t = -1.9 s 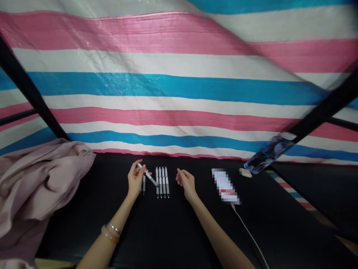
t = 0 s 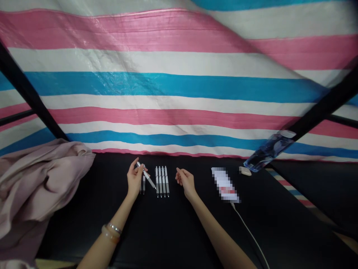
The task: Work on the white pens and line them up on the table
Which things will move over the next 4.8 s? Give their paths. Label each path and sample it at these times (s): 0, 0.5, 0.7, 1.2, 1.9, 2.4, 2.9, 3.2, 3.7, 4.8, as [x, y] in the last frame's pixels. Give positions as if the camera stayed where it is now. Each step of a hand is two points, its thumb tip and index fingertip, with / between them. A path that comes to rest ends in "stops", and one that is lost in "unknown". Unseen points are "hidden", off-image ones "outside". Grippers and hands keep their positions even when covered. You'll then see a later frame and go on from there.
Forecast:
white pen with grey grip: [147, 176] [151, 178] [152, 177] [156, 173] [153, 181] stops
white pen with grey grip: [144, 181] [144, 181] [144, 181] [144, 181] [144, 181] [144, 181] [144, 181] [144, 181] [144, 181] [154, 173]
left hand: [144, 165]/[139, 159] [150, 168]/[143, 159] [151, 168]/[147, 164] [158, 175]/[155, 181] [154, 179]/[151, 184] [154, 179]/[153, 181] [154, 179]/[153, 181] [153, 177]/[152, 180] [145, 176]/[142, 175] [156, 172]/[157, 175]
right hand: [177, 168]/[177, 176] [160, 186]/[165, 190] [156, 191]/[161, 196] [159, 185]/[163, 191] [171, 177]/[169, 172] [170, 178]/[167, 174] [169, 178]/[166, 174] [169, 178]/[166, 174] [170, 178]/[167, 173] [167, 179]/[161, 173]

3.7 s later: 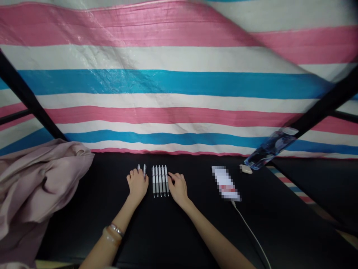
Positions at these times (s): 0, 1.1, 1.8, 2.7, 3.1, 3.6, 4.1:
white pen with grey grip: [144, 173] [153, 173] [153, 173] [160, 176] [160, 177] [161, 177] [162, 174]
left hand: [145, 175]/[142, 174] [156, 172]/[157, 174] [156, 172]/[157, 178] [159, 177]/[158, 176] stops

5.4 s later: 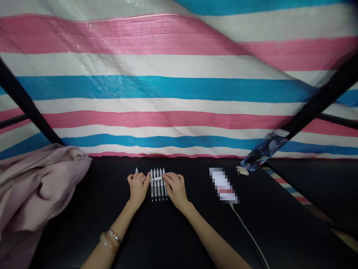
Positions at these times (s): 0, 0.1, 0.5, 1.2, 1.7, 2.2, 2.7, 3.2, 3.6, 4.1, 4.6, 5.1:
white pen with grey grip: [156, 179] [156, 179] [157, 180] [156, 180] [156, 179] [153, 177] [139, 165] [137, 166] [137, 166] [140, 166] [145, 167] [147, 167]
grey pen grip with ink refill: hidden hidden hidden hidden hidden hidden [178, 167] [180, 167] [180, 167] [176, 167] [171, 170] [171, 169]
left hand: [150, 175]/[150, 184] [149, 175]/[150, 184] [150, 175]/[149, 185] [149, 174]/[148, 187] [148, 174]/[147, 186] [144, 171]/[143, 184] [137, 168]/[139, 173] [139, 168]/[141, 169] [140, 168]/[141, 169] [142, 169]/[143, 170] [145, 171]/[146, 171] [148, 173]/[148, 173]
right hand: [166, 180]/[161, 176] [166, 180]/[161, 177] [166, 180]/[163, 180] [164, 181]/[161, 177] [165, 181]/[160, 179] [171, 179]/[163, 175] [177, 173]/[179, 164] [179, 172]/[183, 163] [179, 172]/[183, 164] [176, 173]/[179, 165] [175, 174]/[172, 171] [174, 174]/[172, 170]

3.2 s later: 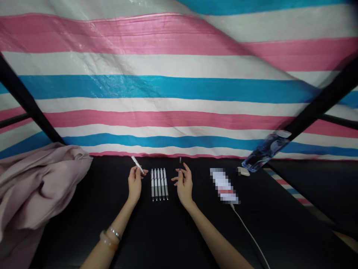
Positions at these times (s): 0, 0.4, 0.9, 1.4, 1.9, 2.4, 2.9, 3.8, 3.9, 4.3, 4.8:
white pen with grey grip: [138, 165] [138, 165] [141, 165] [146, 166] [148, 167] [155, 170] [156, 172] [158, 176] stops
grey pen grip with ink refill: [181, 167] [181, 167] [176, 167] [172, 170] [172, 169] [170, 170] [170, 171] hidden hidden hidden hidden
left hand: [139, 168]/[141, 168] [141, 168]/[142, 169] [143, 168]/[144, 170] [146, 171]/[147, 171] [149, 173]/[149, 172] [154, 177]/[154, 174] [152, 176]/[152, 174] [151, 177]/[153, 175] stops
right hand: [180, 172]/[184, 164] [180, 172]/[184, 164] [177, 173]/[180, 165] [176, 174]/[173, 171] [174, 174]/[173, 170] [175, 174]/[172, 171] [175, 174]/[170, 172] [168, 179]/[164, 176] stops

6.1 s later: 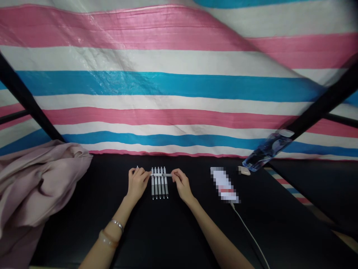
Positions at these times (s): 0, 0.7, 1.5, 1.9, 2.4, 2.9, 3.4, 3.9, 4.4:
white pen with grey grip: [161, 175] [160, 175] [160, 176] [160, 176] [159, 176] [154, 174] [139, 164] [146, 171] [145, 171]
left hand: [149, 174]/[151, 174] [149, 174]/[151, 174] [149, 174]/[151, 174] [149, 174]/[151, 174] [148, 173]/[150, 173] [145, 171]/[146, 165] [137, 158]/[131, 149] [143, 164]/[140, 158] [143, 162]/[140, 156]
right hand: [173, 173]/[170, 178] [172, 174]/[172, 181] [171, 174]/[172, 183] [169, 174]/[172, 183] [166, 177]/[168, 185] [161, 183]/[164, 187] [175, 170]/[171, 171] [177, 162]/[174, 165] [176, 161]/[173, 165]

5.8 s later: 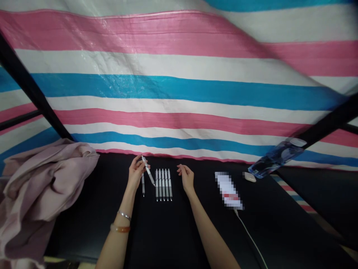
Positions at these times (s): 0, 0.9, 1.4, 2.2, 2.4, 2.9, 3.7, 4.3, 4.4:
white pen with grey grip: [148, 171] [149, 173] [149, 180] [152, 183] stops
left hand: [146, 163]/[142, 156] [149, 164]/[144, 155] [152, 172]/[150, 166] [153, 173]/[154, 174] [153, 173]/[155, 175] [152, 174]/[155, 172] [152, 175]/[154, 171] [151, 172]/[152, 170] [147, 171]/[147, 167]

